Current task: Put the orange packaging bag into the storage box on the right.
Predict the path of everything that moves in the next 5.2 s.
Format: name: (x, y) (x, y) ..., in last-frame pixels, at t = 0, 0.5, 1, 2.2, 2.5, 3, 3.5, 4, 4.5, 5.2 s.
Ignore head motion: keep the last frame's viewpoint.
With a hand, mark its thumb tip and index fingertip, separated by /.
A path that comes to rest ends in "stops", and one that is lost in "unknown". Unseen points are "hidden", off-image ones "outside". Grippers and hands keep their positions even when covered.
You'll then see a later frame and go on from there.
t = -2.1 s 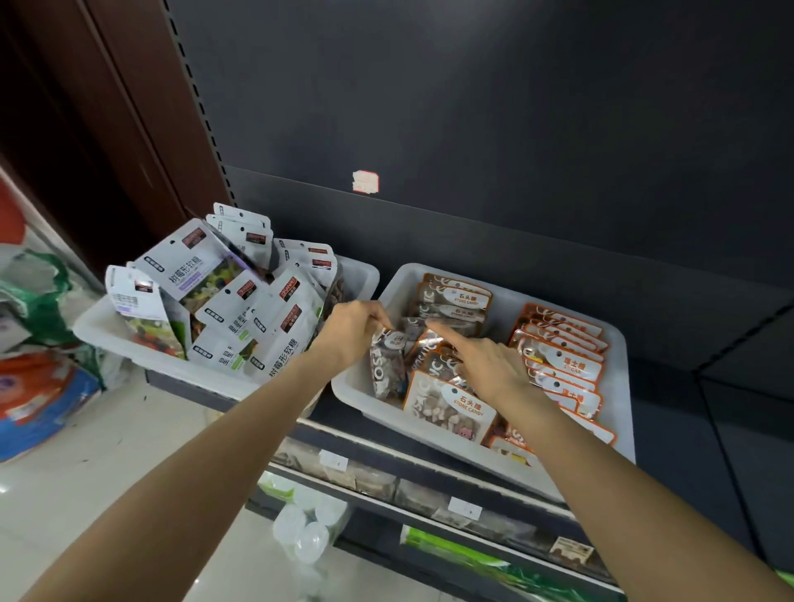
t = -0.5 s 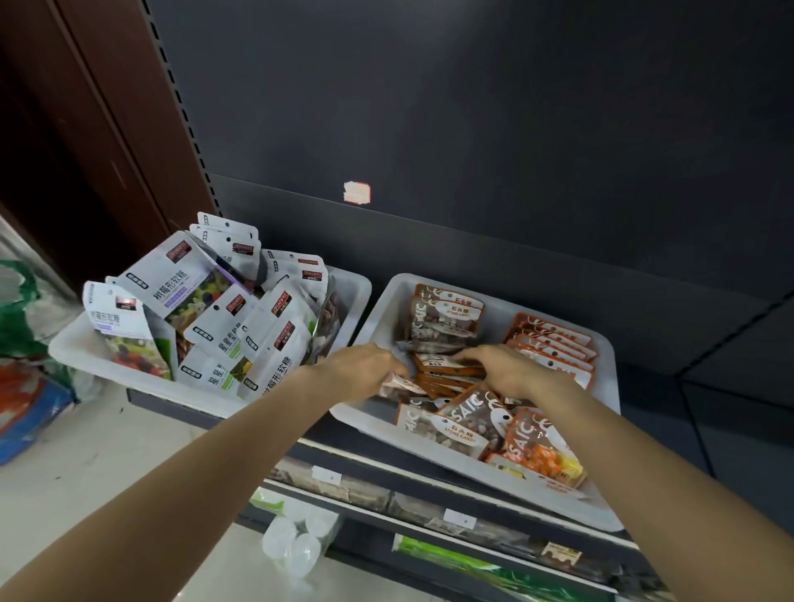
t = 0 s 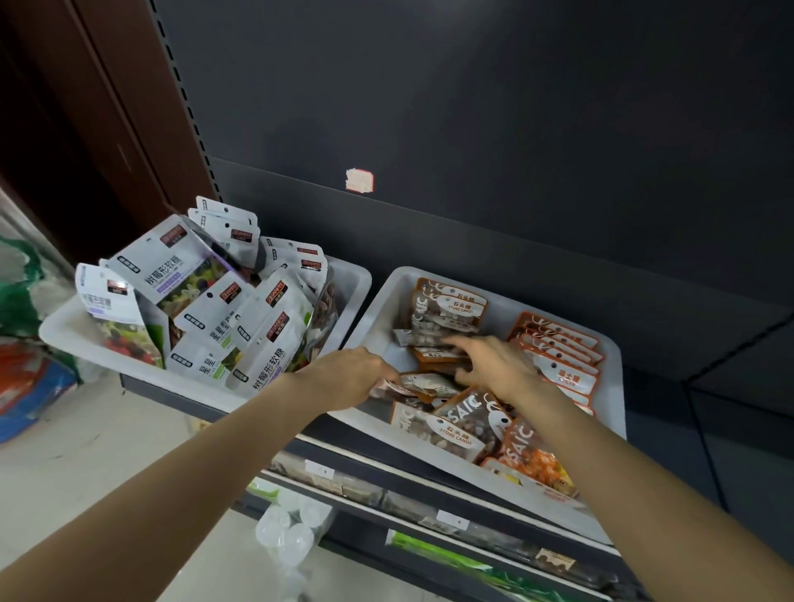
brown stone candy bag: (392, 390) (445, 349) (442, 349) (428, 342) (423, 343) (423, 343) (423, 343) hidden hidden hidden
brown stone candy bag: (475, 416) (475, 416) (475, 416) (475, 416) (475, 416) (417, 419) (300, 422) (286, 421) (276, 428) (284, 415)
brown stone candy bag: (438, 433) (438, 433) (438, 433) (438, 433) (438, 433) (438, 433) (438, 433) (438, 433) (432, 434) (411, 411)
left hand: (366, 376)/(402, 374) (415, 352)/(437, 338) (417, 360)/(415, 337) (411, 344)/(414, 298) (385, 370)/(402, 350) (377, 353)/(399, 331) (371, 369)/(390, 344) (372, 348)/(386, 344) (376, 375)/(400, 370) (383, 377)/(405, 363)
right hand: (453, 369)/(437, 330) (466, 326)/(465, 322) (471, 343)/(464, 324) (449, 347)/(461, 311) (474, 379)/(464, 368) (476, 393)/(476, 380) (446, 391)/(446, 361) (447, 403)/(443, 388) (462, 430)/(449, 423) (435, 422)/(438, 382)

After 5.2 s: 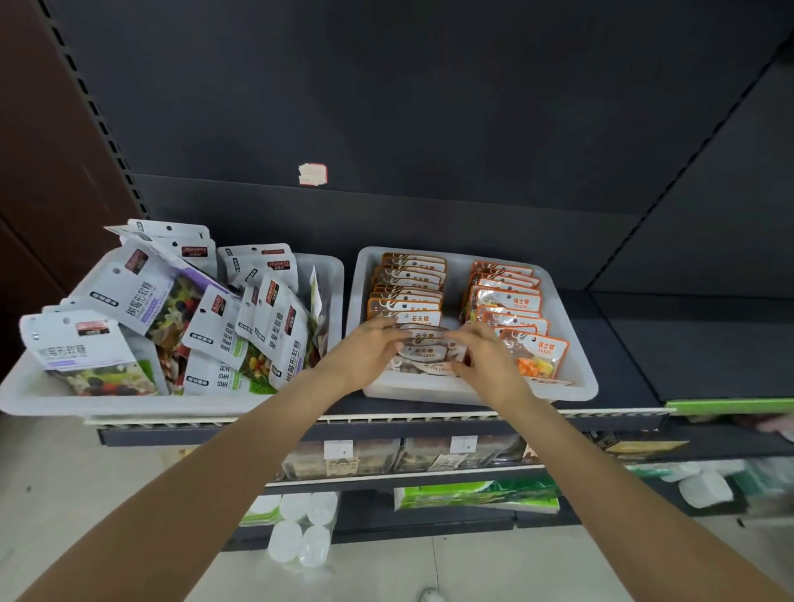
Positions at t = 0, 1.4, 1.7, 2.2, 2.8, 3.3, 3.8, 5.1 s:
left hand: (397, 340)/(408, 326) (362, 298)/(364, 257) (389, 306)/(387, 281) (382, 340)/(387, 313) (400, 354)/(387, 310) (418, 356)/(401, 311) (410, 353)/(407, 320) (408, 304)/(400, 279)
right hand: (450, 362)/(440, 332) (404, 284)/(412, 260) (436, 299)/(434, 284) (432, 341)/(426, 342) (451, 347)/(440, 342) (459, 349)/(451, 346) (460, 362)/(447, 355) (463, 306)/(460, 289)

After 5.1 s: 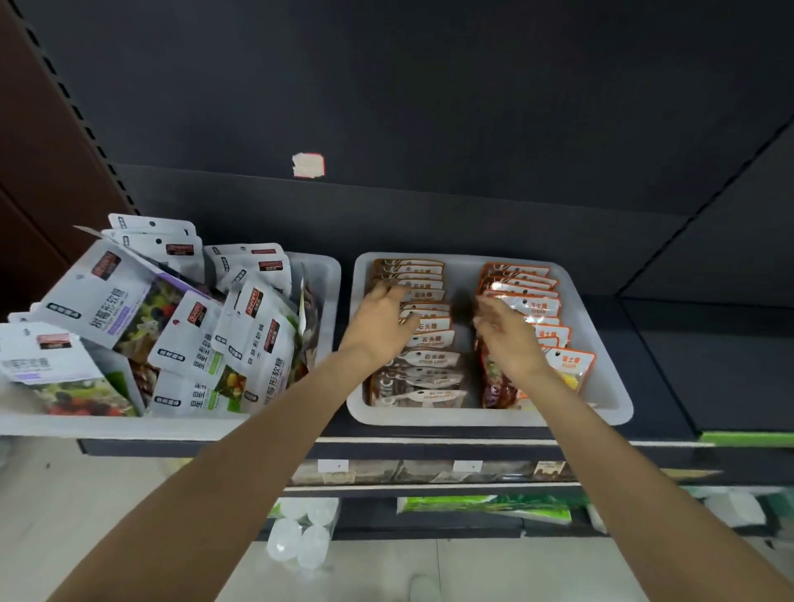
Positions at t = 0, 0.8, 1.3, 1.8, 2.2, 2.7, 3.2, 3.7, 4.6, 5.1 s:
orange candy bag: (564, 370) (564, 370) (564, 370) (564, 370) (564, 370) (564, 370) (564, 370) (564, 370) (562, 379) (549, 374)
left hand: (414, 311)/(407, 280) (523, 283)/(506, 276) (504, 272)/(502, 277) (501, 276)/(490, 280) (512, 311)/(497, 299) (510, 306)/(499, 294) (508, 334)/(497, 326) (517, 346)/(508, 333) (510, 370)/(514, 346) (524, 344)/(507, 326)
right hand: (477, 316)/(475, 294) (550, 290)/(549, 261) (545, 289)/(537, 270) (558, 287)/(549, 267) (541, 309)/(532, 287) (555, 314)/(549, 275) (557, 322)/(542, 296) (565, 332)/(551, 332) (594, 373)/(578, 334) (563, 365)/(556, 317)

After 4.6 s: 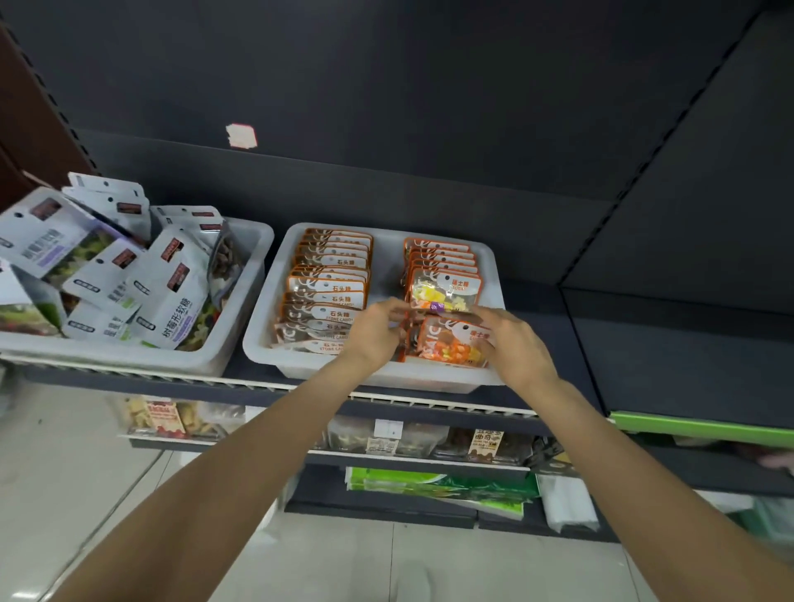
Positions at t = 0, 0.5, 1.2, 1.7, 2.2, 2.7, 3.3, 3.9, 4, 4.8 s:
orange candy bag: (450, 341) (439, 336) (443, 347) (445, 344) (445, 342) (444, 340) (445, 342) (452, 336) (451, 334) (447, 305)
orange candy bag: hidden hidden hidden hidden hidden (403, 347) (404, 347) (397, 332) (397, 327) (432, 330)
left hand: (398, 328)/(408, 308) (409, 303)/(405, 290) (408, 333)/(405, 302) (405, 345)/(395, 306) (402, 346)/(403, 317) (397, 331)/(402, 325) (389, 324)/(401, 320) (379, 297)/(385, 291) (376, 292)/(383, 286) (413, 309)/(417, 281)
right hand: (477, 335)/(469, 300) (452, 328)/(451, 284) (456, 334)/(443, 290) (455, 321)/(446, 284) (451, 322)/(445, 282) (450, 322)/(444, 283) (463, 323)/(447, 282) (463, 318)/(454, 282) stops

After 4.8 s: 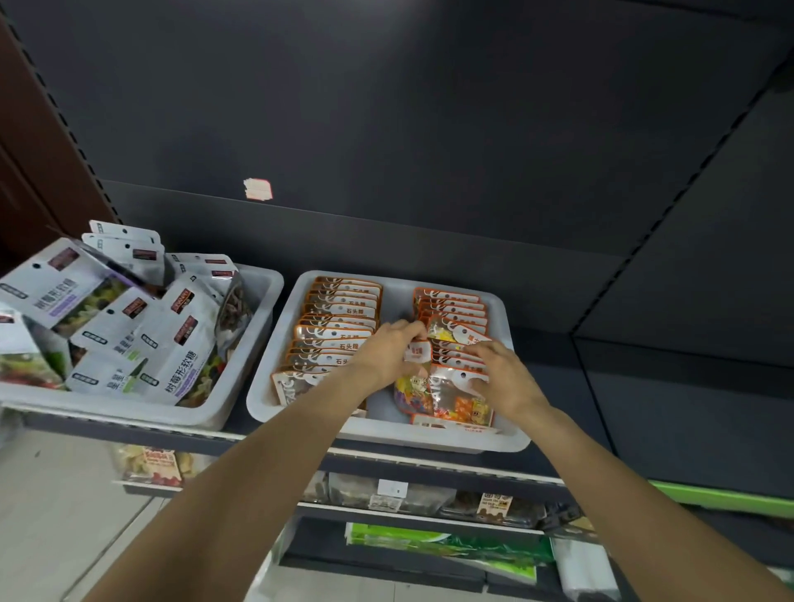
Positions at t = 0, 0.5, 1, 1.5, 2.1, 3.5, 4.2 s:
orange bag with yellow candy: (455, 331) (455, 331) (456, 333) (454, 345) (450, 347) (469, 349) (469, 349)
orange candy bag: (440, 389) (453, 399) (452, 400) (460, 408) stops
left hand: (422, 367)/(426, 337) (429, 359)/(434, 337) (424, 351)/(432, 329) (424, 373)/(429, 355) (434, 322)/(433, 337) (437, 308)/(448, 329) (447, 403)/(441, 344)
right hand: (467, 377)/(464, 342) (489, 394)/(485, 381) (469, 385)/(467, 343) (471, 379)/(470, 374) (463, 360)/(473, 330) (506, 343)/(528, 330) (483, 395)/(486, 358)

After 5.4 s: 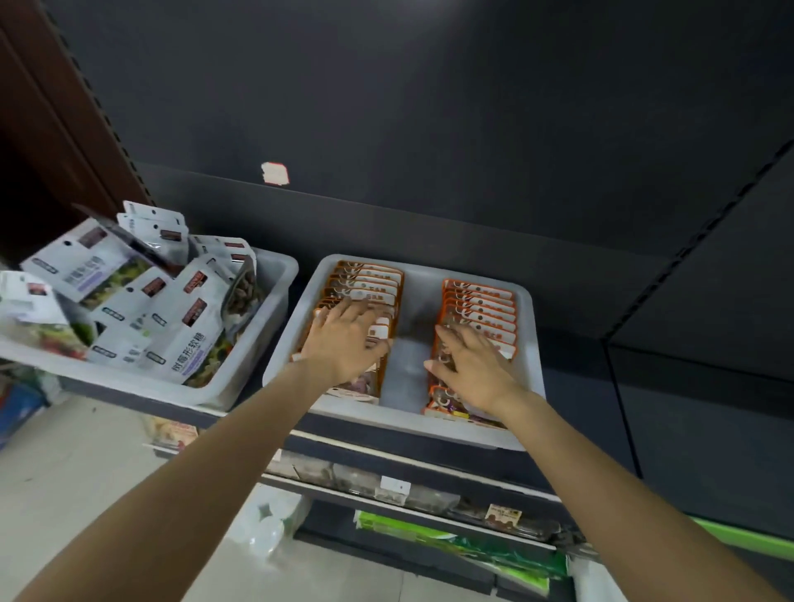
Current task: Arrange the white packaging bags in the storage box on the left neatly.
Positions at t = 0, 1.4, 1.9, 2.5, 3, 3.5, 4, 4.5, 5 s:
white bag with green label: hidden (231, 293) (214, 273) (214, 300) (229, 273) (196, 273) (203, 290) (203, 297) (212, 283)
white bag with brown candy: (242, 298) hidden (209, 285) (192, 263) (171, 291) (213, 301) (218, 304) (218, 312) (222, 302)
white bag with purple label: (186, 339) (72, 325) (1, 298) (1, 298) (1, 298) (36, 281) (38, 298) (72, 293) (57, 267)
left hand: (386, 334)/(380, 300) (154, 284)/(157, 289) (173, 253)/(177, 247) (151, 248)/(158, 242) (123, 255)/(123, 262) (149, 275)/(157, 276) (164, 271)/(176, 262) (154, 281)/(172, 281) (166, 247)/(180, 237)
right hand: (428, 356)/(438, 319) (245, 301)/(247, 269) (226, 268)/(218, 270) (218, 289)/(234, 263) (229, 269)/(234, 258) (212, 243)/(193, 234) (208, 268)/(195, 262) (219, 268)/(176, 246) (209, 241)/(210, 237)

